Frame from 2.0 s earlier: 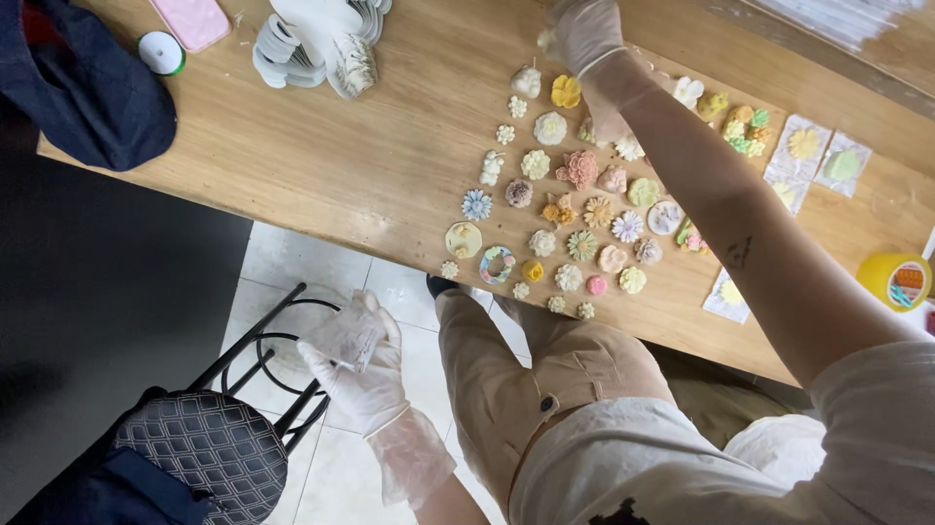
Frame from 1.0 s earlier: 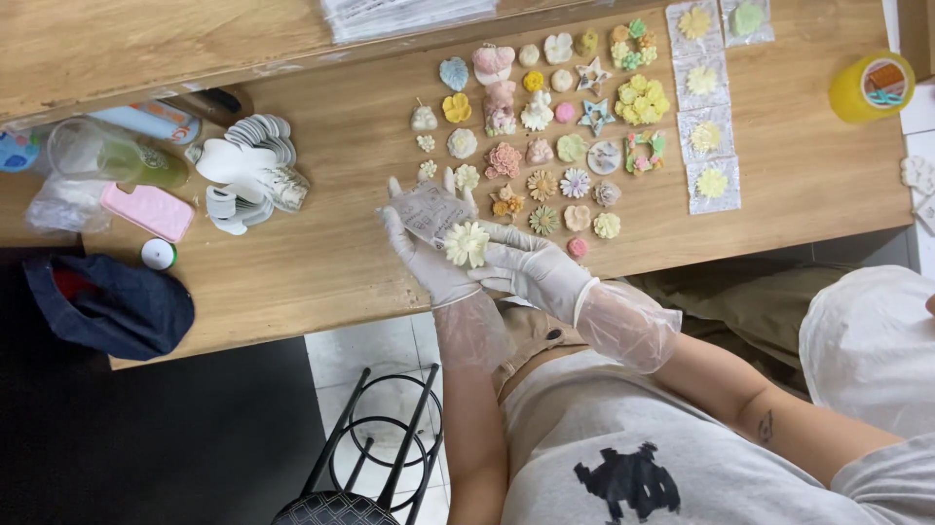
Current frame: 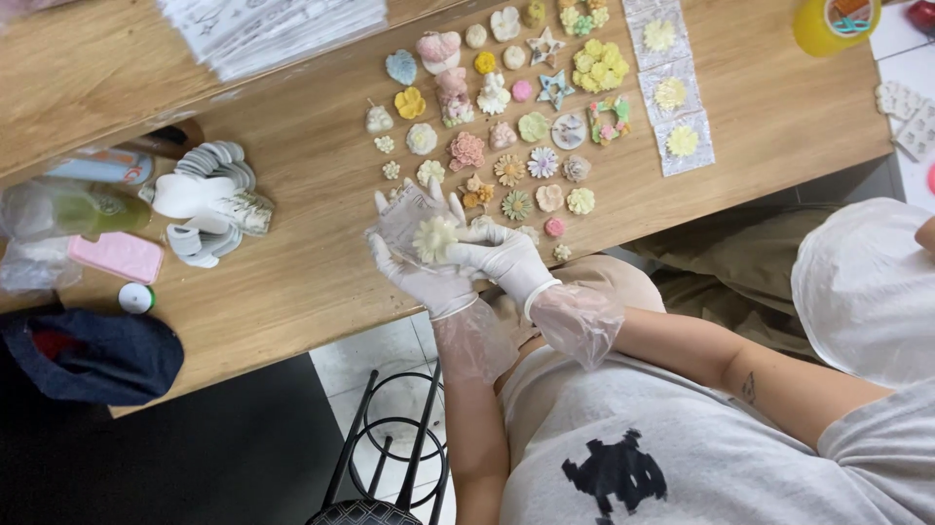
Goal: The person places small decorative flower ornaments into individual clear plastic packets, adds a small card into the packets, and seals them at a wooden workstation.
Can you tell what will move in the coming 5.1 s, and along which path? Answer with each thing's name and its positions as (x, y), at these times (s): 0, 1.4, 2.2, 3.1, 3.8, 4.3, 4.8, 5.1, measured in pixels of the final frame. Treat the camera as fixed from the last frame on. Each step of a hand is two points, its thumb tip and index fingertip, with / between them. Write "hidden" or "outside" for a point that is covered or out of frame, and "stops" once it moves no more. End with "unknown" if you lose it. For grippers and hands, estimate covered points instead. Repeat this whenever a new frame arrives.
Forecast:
cream chrysanthemum flower ornament: (435, 239) (479, 211) (479, 220) hidden hidden hidden hidden hidden
clear printed plastic packet: (415, 225) (475, 214) (488, 234) (491, 206) (461, 212) (475, 217) (467, 261) (476, 228)
left hand: (370, 238)/(376, 195) (436, 206)/(466, 167) (444, 212)/(483, 192) (447, 182)/(458, 169) (428, 197)/(435, 176) (454, 219)/(455, 186) (426, 232)/(440, 218) (410, 243)/(401, 201)
right hand: (455, 251)/(455, 241) (504, 225)/(503, 212) (526, 241)/(485, 210) (507, 177)/(503, 123) (475, 179)/(464, 157) (481, 185)/(471, 166) (493, 226)/(497, 213) (487, 248)/(502, 236)

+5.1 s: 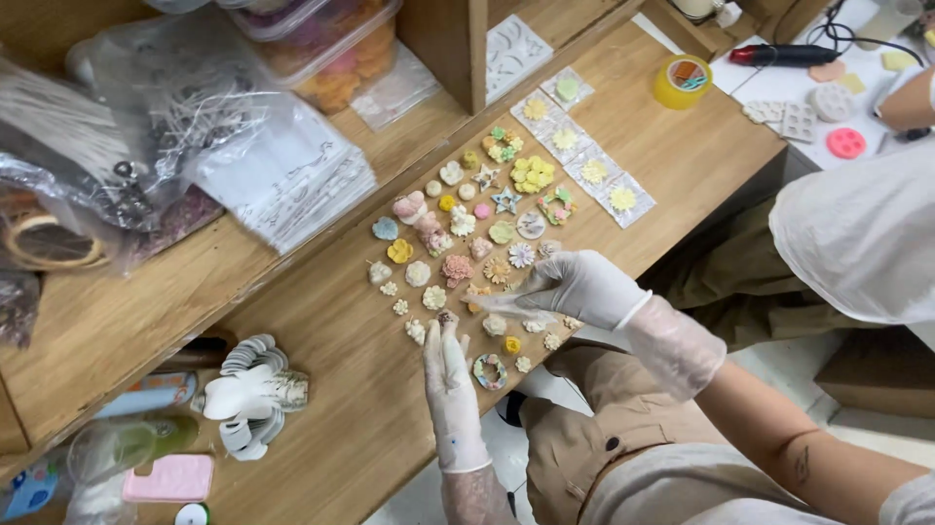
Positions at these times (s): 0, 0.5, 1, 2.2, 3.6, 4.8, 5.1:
cream chrysanthemum flower ornament: hidden (572, 351) (757, 353) (805, 410) (600, 248) (572, 123) (572, 127)
clear printed plastic packet: (507, 305) (557, 350) (747, 362) (803, 410) (600, 248) (571, 124) (571, 127)
left hand: (460, 340)/(438, 315) (528, 360)/(539, 343) (700, 358)/(706, 333) (758, 400)/(769, 387) (568, 274)/(539, 275) (565, 302)/(535, 319) (569, 296)/(538, 312)
right hand: (523, 316)/(530, 303) (573, 419)/(566, 389) (788, 333)/(765, 327) (839, 385)/(826, 391) (611, 245)/(602, 250) (582, 141)/(581, 110) (580, 147)/(580, 120)

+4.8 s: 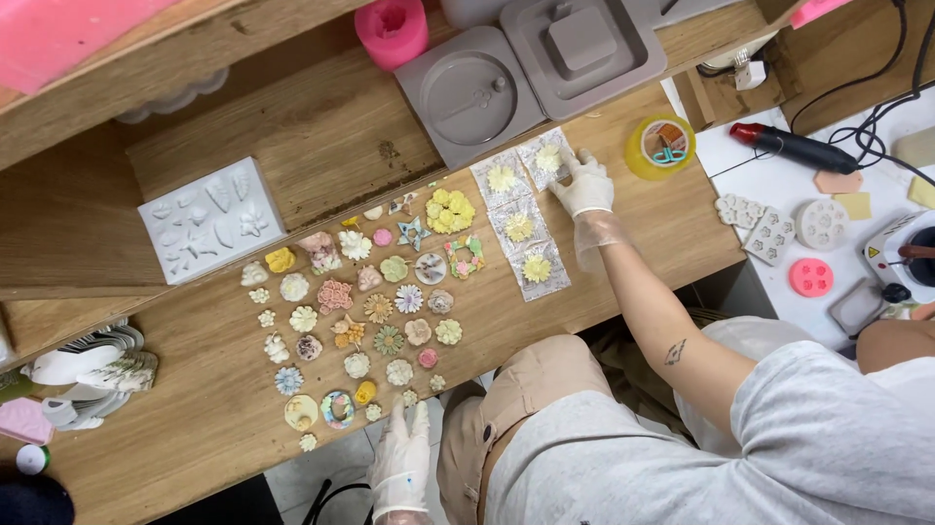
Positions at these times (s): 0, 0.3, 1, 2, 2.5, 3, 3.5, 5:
cream chrysanthemum flower ornament: (548, 159) (547, 162) (555, 168) (572, 318) (573, 304) (569, 307) hidden outside
clear printed plastic packet: (546, 159) (545, 162) (553, 168) (571, 318) (573, 302) (568, 305) (564, 319) (509, 371)
left hand: (421, 408)/(396, 401) (425, 406)/(399, 398) (423, 408)/(398, 396) (495, 400)/(475, 370) (496, 401)/(475, 372) (491, 406)/(470, 377) (496, 382)/(471, 357) (329, 408)/(319, 388)
right hand: (551, 186)/(565, 146) (545, 193)/(560, 157) (553, 177)/(568, 165) (564, 331)/(603, 293) (557, 326)/(573, 290) (553, 326)/(573, 288) (550, 311)/(564, 278) outside

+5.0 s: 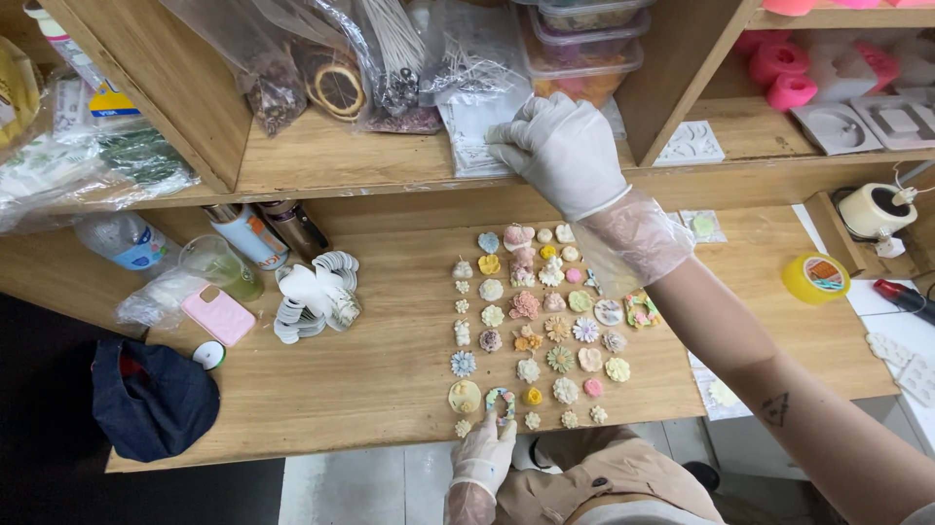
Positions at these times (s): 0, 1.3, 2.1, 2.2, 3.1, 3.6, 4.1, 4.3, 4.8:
clear printed plastic packet: (482, 128) (481, 107) (477, 104) (476, 104) (477, 100) (476, 93) stops
left hand: (512, 425)/(491, 414) (497, 186)/(469, 137) (491, 186)/(462, 138) (491, 186)/(461, 137) (489, 160)/(457, 127) (428, 80)/(419, 91) (437, 70)/(438, 90) (453, 73)/(444, 97) (448, 94)/(441, 108)
right hand: (495, 154)/(496, 138) (491, 132)/(498, 117) (487, 132)/(491, 116) (486, 129)/(490, 117) (487, 127)/(491, 114) (488, 119)/(493, 107) (491, 110)/(493, 89) (496, 110)/(494, 73) (493, 118)/(492, 78)

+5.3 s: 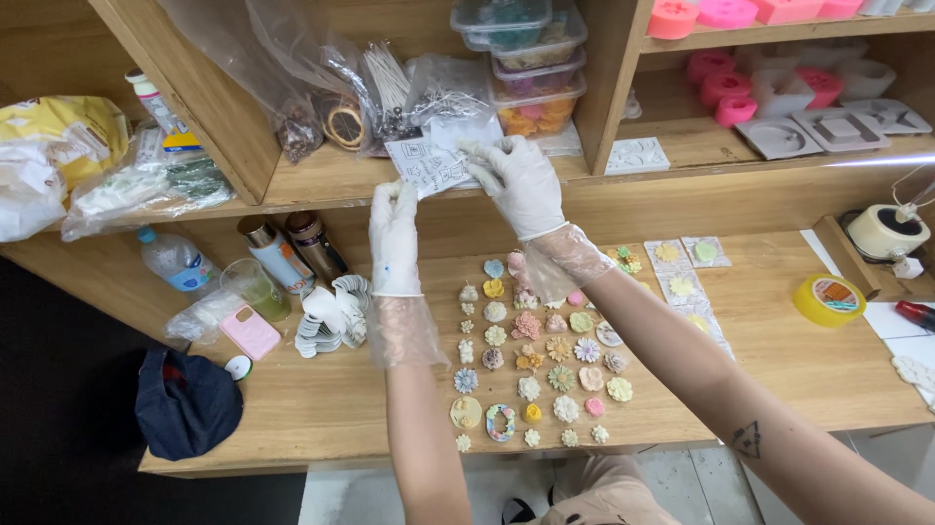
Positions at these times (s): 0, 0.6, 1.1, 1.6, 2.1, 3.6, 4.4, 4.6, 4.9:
clear printed plastic packet: (430, 163) (444, 346) (489, 363) (488, 350) (493, 363) (666, 363) (701, 363) (744, 374) (764, 373)
left hand: (408, 185)/(412, 193) (406, 368)/(420, 356) (464, 385)/(479, 348) (479, 364)/(486, 345) (465, 366)/(478, 354) (596, 358)/(527, 311) (735, 392)/(691, 355) (761, 393)/(722, 350) (760, 397)/(733, 359)
right hand: (469, 171)/(465, 143) (476, 356)/(469, 338) (500, 348)/(499, 333) (502, 355)/(507, 323) (536, 329)/(538, 328) (645, 367)/(666, 329) (745, 379)/(740, 380) (772, 385)/(763, 381) (794, 391)/(792, 386)

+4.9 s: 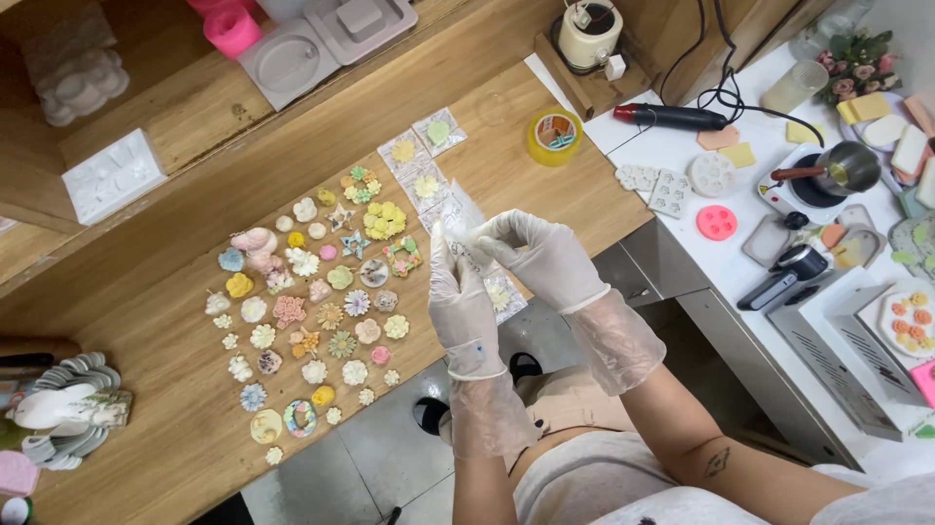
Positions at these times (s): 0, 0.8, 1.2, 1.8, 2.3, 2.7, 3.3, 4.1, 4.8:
clear printed plastic packet: (462, 233) (416, 273) (377, 312) (310, 335) (289, 333) (299, 321) (392, 305) (361, 354) (331, 397)
left hand: (468, 257)/(439, 225) (425, 275)/(376, 259) (372, 302)/(316, 293) (344, 315)/(276, 317) (305, 332)/(240, 338) (298, 323)/(243, 316) (390, 302)/(346, 287) (315, 347)/(346, 312) (297, 407)/(313, 367)
right hand: (482, 247)/(486, 237) (449, 307)/(444, 296) (417, 329)/(390, 287) (342, 351)/(331, 342) (328, 344)/(319, 327) (337, 333)/(328, 313) (413, 298)/(409, 284) (366, 347)/(359, 338) (334, 383)/(329, 368)

